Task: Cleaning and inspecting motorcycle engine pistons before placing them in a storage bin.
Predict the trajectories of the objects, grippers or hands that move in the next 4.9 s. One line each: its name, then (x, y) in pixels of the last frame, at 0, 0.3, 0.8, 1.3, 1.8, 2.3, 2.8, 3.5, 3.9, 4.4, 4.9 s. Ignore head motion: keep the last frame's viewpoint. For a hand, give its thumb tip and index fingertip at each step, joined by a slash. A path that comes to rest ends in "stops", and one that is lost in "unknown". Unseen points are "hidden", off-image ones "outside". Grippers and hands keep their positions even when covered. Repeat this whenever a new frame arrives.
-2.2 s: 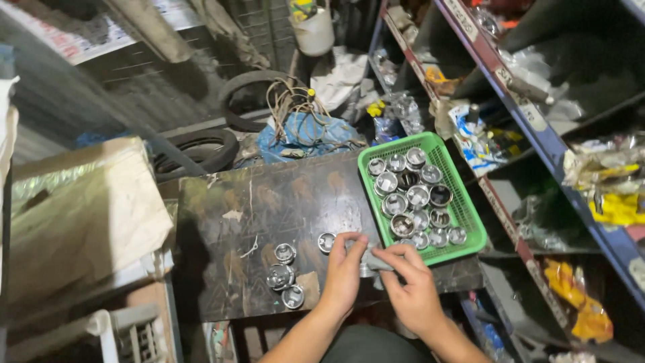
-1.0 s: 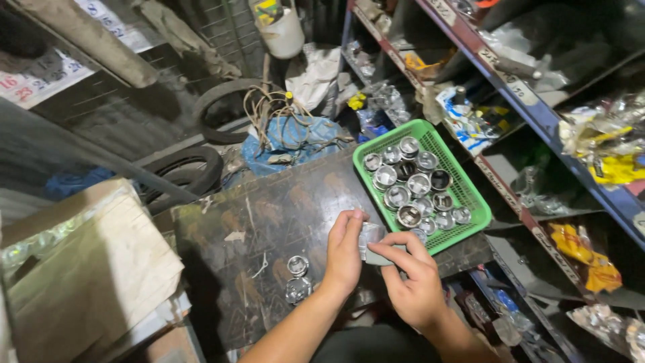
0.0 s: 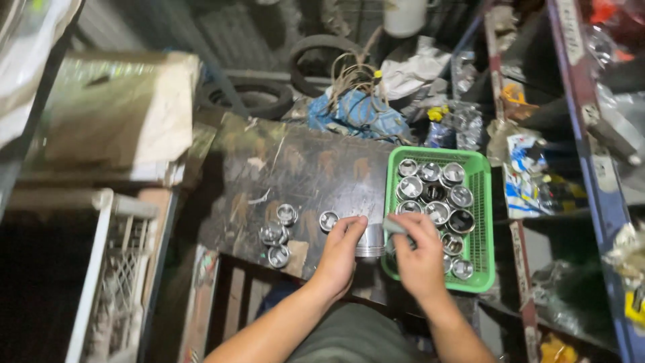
silver metal piston: (370, 240) (354, 229) (323, 218) (343, 223) (355, 232) (337, 231) (316, 204) (331, 212) (346, 231) (322, 235) (302, 208)
small grey sandpaper piece: (394, 226) (352, 236) (315, 220) (334, 224) (354, 248) (335, 250) (306, 210) (336, 211) (359, 235) (330, 233) (309, 201)
left hand: (360, 223)/(366, 220) (347, 210)/(357, 210) (330, 194)/(339, 195) (341, 205)/(351, 207) (345, 214)/(354, 219) (315, 208)/(334, 215) (309, 180)/(320, 192) (319, 188)/(336, 198) (330, 209)/(347, 217) (311, 212)/(323, 213) (300, 182)/(315, 190)
right hand: (395, 234)/(388, 217) (364, 249)/(348, 232) (319, 232)/(313, 211) (343, 240)/(332, 221) (363, 260)/(347, 242) (341, 261)/(323, 247) (316, 224)/(306, 203) (343, 225)/(332, 204) (371, 245)/(356, 228) (343, 240)/(325, 223) (321, 208)/(305, 192)

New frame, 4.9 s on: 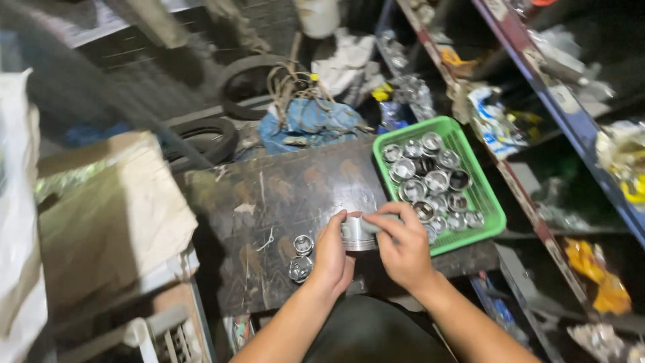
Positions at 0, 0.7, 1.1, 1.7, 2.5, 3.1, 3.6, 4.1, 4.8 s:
silver metal piston: (358, 233) (439, 216) (476, 211) (461, 209) (442, 206) stops
silver metal piston: (346, 234) (346, 234) (346, 234) (346, 234) (360, 239) (366, 236) (345, 223) (361, 225) (386, 235)
small grey sandpaper piece: (370, 226) (456, 238) (481, 213) (425, 215) (384, 241) (379, 231) (359, 227) (373, 224) (407, 221)
left hand: (345, 209)/(360, 211) (423, 205)/(436, 197) (465, 211)/(470, 199) (417, 230)/(412, 209) (367, 236)/(349, 218) (358, 228)/(362, 217) (337, 211)/(348, 207) (355, 205)/(363, 203) (362, 215)/(382, 214)
right hand: (383, 228)/(363, 219) (463, 217)/(445, 219) (476, 215)/(479, 208) (424, 212)/(423, 206) (386, 234)/(382, 220) (390, 238)/(375, 225) (369, 236)/(351, 220) (380, 238)/(375, 219) (416, 244)/(407, 223)

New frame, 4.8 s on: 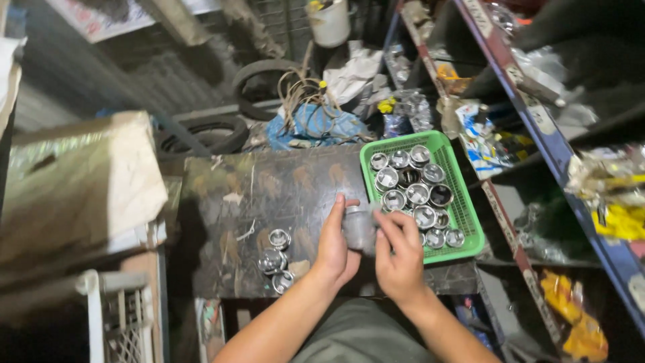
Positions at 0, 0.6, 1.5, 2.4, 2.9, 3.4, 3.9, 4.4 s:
silver metal piston: (359, 228) (351, 231) (346, 212) (349, 202) (372, 212) (379, 228) (349, 209) (356, 210)
small grey sandpaper piece: (375, 212) (360, 222) (352, 194) (361, 175) (395, 185) (411, 211) (369, 203) (375, 190)
left hand: (337, 201)/(357, 205) (334, 215)/(344, 213) (327, 189)/(339, 189) (328, 167)/(344, 173) (354, 178)/(372, 187) (365, 202)/(381, 208) (332, 179)/(349, 188) (342, 182)/(358, 188)
right hand: (379, 235)/(374, 214) (364, 233)/(362, 221) (361, 203)/(349, 187) (370, 184)/(360, 171) (406, 197)/(395, 180) (422, 218)/(410, 203) (371, 196)/(365, 179) (379, 193)/(372, 178)

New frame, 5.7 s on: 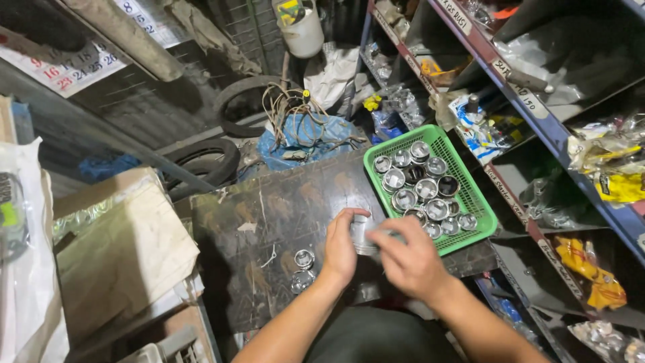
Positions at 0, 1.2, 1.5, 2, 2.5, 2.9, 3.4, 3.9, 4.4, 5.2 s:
silver metal piston: (364, 235) (388, 253) (373, 237) (381, 232) (391, 239) (383, 244) (375, 264) (383, 275) (394, 300) (347, 250)
small grey sandpaper piece: (375, 238) (409, 244) (384, 252) (397, 246) (405, 233) (391, 229) (386, 278) (402, 294) (419, 325) (359, 272)
left hand: (348, 212)/(371, 215) (374, 236)/(388, 233) (353, 219)/(373, 220) (368, 225)/(378, 214) (376, 237)/(374, 221) (374, 232)/(369, 222) (366, 251)/(375, 240) (371, 261)/(378, 254) (378, 292)/(379, 277) (327, 239)/(341, 230)
right hand: (382, 244)/(367, 233) (421, 246)/(406, 236) (387, 266)/(371, 254) (403, 255)/(393, 233) (414, 246)/(402, 235) (399, 234)/(386, 224) (389, 269)/(383, 253) (402, 283)/(391, 274) (418, 310)/(400, 309) (363, 265)/(354, 250)

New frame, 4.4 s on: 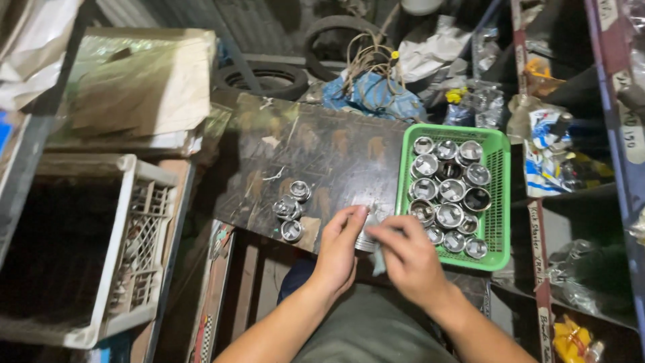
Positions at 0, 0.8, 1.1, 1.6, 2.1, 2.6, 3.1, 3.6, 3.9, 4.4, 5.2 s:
silver metal piston: (369, 232) (352, 167) (355, 169) (370, 181) (365, 210) (360, 203) (354, 173) (359, 170) (358, 190) (338, 211) (334, 166)
small grey sandpaper piece: (378, 254) (350, 184) (368, 172) (371, 195) (377, 188) (372, 180) (335, 171) (359, 188) (372, 197) (356, 223) (339, 154)
left hand: (358, 215)/(367, 209) (338, 145)/(356, 149) (348, 139)/(367, 153) (359, 162)/(376, 160) (351, 198)/(358, 189) (339, 187)/(354, 180) (336, 155)/(351, 154) (350, 154)/(361, 156) (341, 170)/(361, 167) (318, 199)/(336, 186) (334, 140)/(345, 144)
right hand: (385, 244)/(369, 231) (357, 181)/(356, 162) (374, 171)/(370, 155) (380, 190)/(384, 173) (382, 198)/(377, 185) (376, 188)/(370, 175) (339, 177)/(337, 160) (344, 185)/(340, 167) (377, 187)/(374, 173) (360, 212)/(350, 198) (344, 162)/(337, 148)

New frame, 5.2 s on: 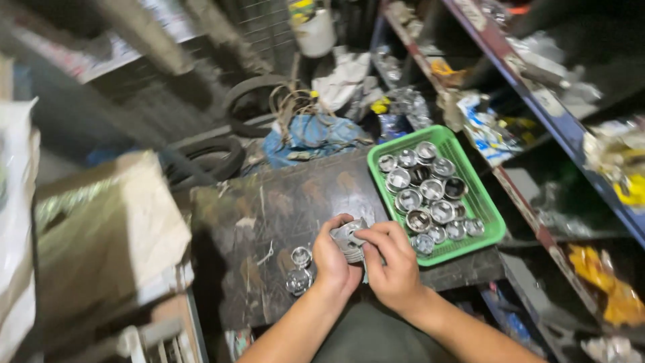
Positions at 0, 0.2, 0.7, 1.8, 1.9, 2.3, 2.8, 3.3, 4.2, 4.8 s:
silver metal piston: (350, 241) (368, 247) (459, 236) (456, 198) stops
silver metal piston: (301, 256) (301, 256) (301, 256) (301, 256) (301, 256) (317, 238) (340, 212) (365, 200) (370, 223) (352, 208)
small grey sandpaper piece: (359, 237) (391, 222) (468, 254) (343, 239) (333, 238) (312, 242) (341, 200) (374, 186) (370, 210) (366, 213)
left hand: (337, 218)/(349, 216) (355, 218)/(366, 217) (454, 217)/(464, 219) (392, 238)/(383, 218) (341, 251)/(332, 234) (297, 249)/(297, 249) (337, 185)/(341, 193) (359, 183)/(360, 182) (357, 206)/(364, 199) (341, 189)/(354, 189)
right hand: (367, 241)/(355, 233) (394, 224)/(384, 216) (464, 244)/(462, 239) (383, 221)/(376, 213) (338, 236)/(327, 230) (309, 245)/(310, 236) (344, 212)/(342, 195) (380, 207)/(372, 188) (379, 220)/(368, 206) (372, 208)/(362, 192)

